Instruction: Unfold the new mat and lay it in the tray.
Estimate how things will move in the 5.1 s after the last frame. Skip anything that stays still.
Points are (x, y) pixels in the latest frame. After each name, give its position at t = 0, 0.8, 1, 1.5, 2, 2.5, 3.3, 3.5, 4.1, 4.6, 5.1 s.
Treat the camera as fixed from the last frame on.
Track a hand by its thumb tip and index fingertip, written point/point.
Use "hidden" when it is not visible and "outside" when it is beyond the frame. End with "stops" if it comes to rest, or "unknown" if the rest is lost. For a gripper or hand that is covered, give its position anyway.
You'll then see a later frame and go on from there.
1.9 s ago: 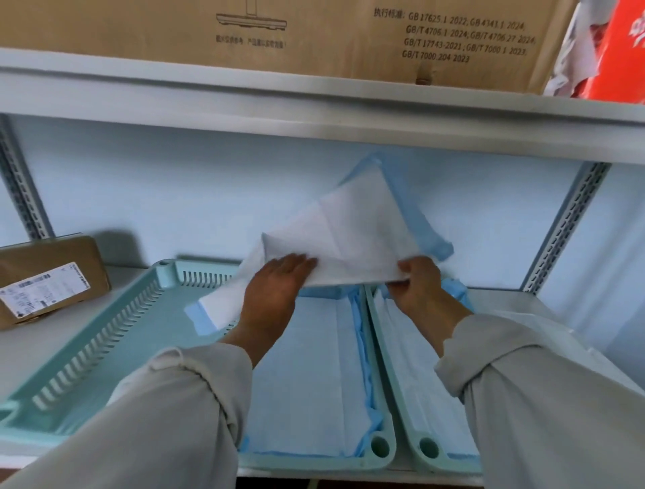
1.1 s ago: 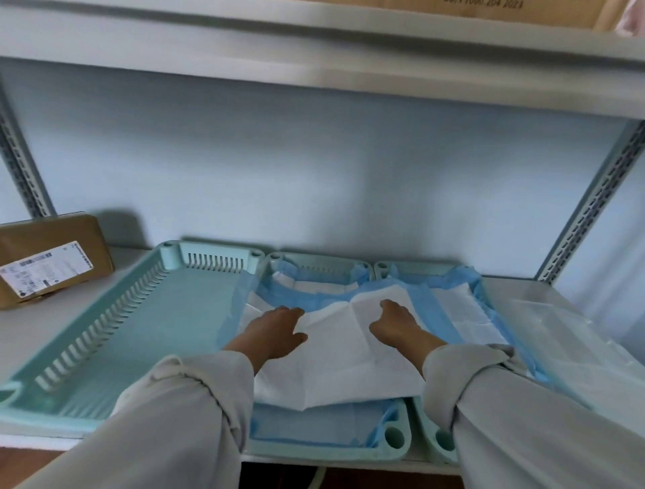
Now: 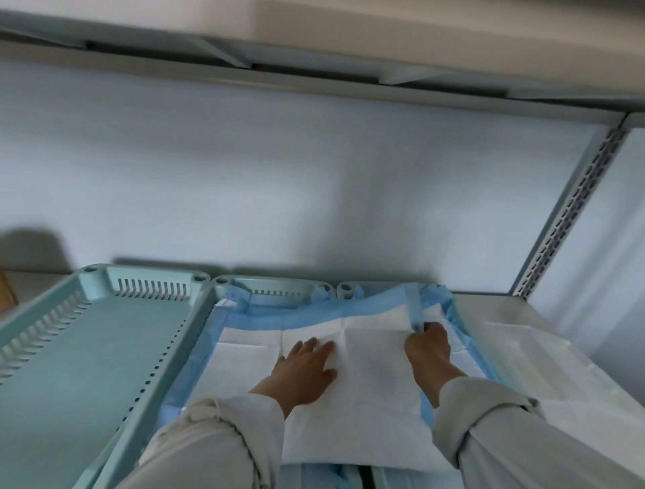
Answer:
white absorbent mat with blue border: (338, 373) (316, 377) (316, 393) (316, 379) (304, 351) (297, 368) (203, 409) (190, 414) (192, 407) (200, 407) (195, 412)
left hand: (335, 368)/(331, 336) (202, 390)/(206, 374) (186, 413)/(194, 389) (212, 389)/(233, 360) (227, 367)/(249, 350) (204, 325)/(184, 277) (124, 356)/(172, 297) (111, 360)/(105, 310) (118, 385)/(104, 353) (132, 391)/(96, 349) (130, 407)/(79, 358)
right hand: (419, 332)/(420, 327) (234, 462)/(242, 400) (247, 480)/(243, 397) (239, 384)/(234, 348) (276, 373)/(260, 350) (314, 386)/(312, 361) (223, 367)/(253, 357) (237, 402)/(264, 375) (278, 395)/(285, 400) (276, 398)/(291, 400) (253, 394)/(286, 388)

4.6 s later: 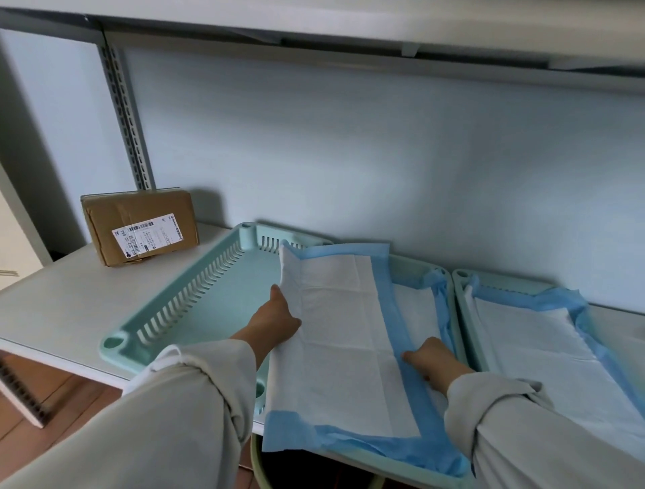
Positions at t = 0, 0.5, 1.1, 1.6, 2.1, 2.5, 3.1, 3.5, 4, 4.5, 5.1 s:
white absorbent mat with blue border: (343, 345) (340, 347) (329, 314) (257, 281) (241, 312) (242, 318) (236, 317) (237, 318) (252, 324) (260, 322) (280, 319)
left hand: (300, 319)/(273, 283) (300, 330)/(262, 287) (270, 312)/(283, 288) (194, 273)/(212, 244) (191, 292)/(211, 274) (202, 317)/(220, 296) (204, 360)/(215, 304) (226, 344)/(218, 302) (232, 312)/(220, 282) (250, 288)/(234, 266) (256, 271)/(241, 250)
right hand: (402, 355)/(413, 360) (385, 346)/(407, 349) (391, 301)/(388, 295) (304, 288)/(312, 283) (271, 324)/(274, 310) (276, 335)/(280, 322) (235, 388)/(243, 384) (233, 392)/(232, 392) (248, 342)/(260, 293) (245, 326)/(259, 279) (257, 285)/(284, 263)

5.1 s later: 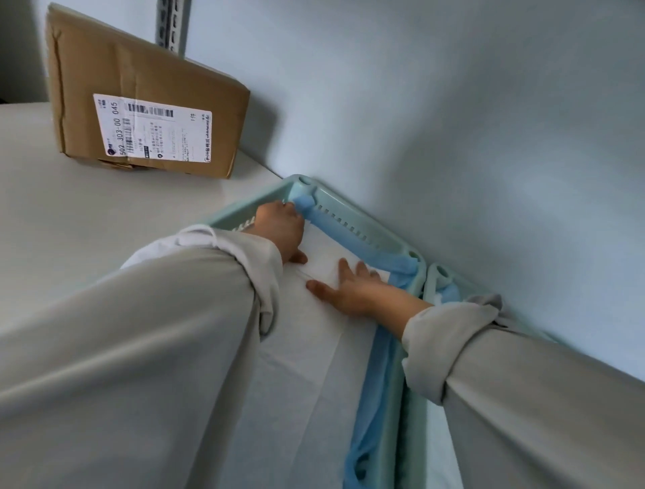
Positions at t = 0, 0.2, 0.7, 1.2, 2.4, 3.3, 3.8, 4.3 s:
white absorbent mat with blue border: (317, 338) (323, 336) (298, 347) (274, 336) (279, 317) stops
left hand: (307, 254)/(292, 212) (306, 255)/(293, 218) (295, 284)/(288, 243) (237, 419)/(231, 300) (324, 419)/(320, 363) outside/(406, 483) outside outside
right hand: (307, 281)/(346, 256) (309, 284)/(347, 254) (315, 309)/(318, 272) (301, 464)/(293, 345) outside outside outside outside

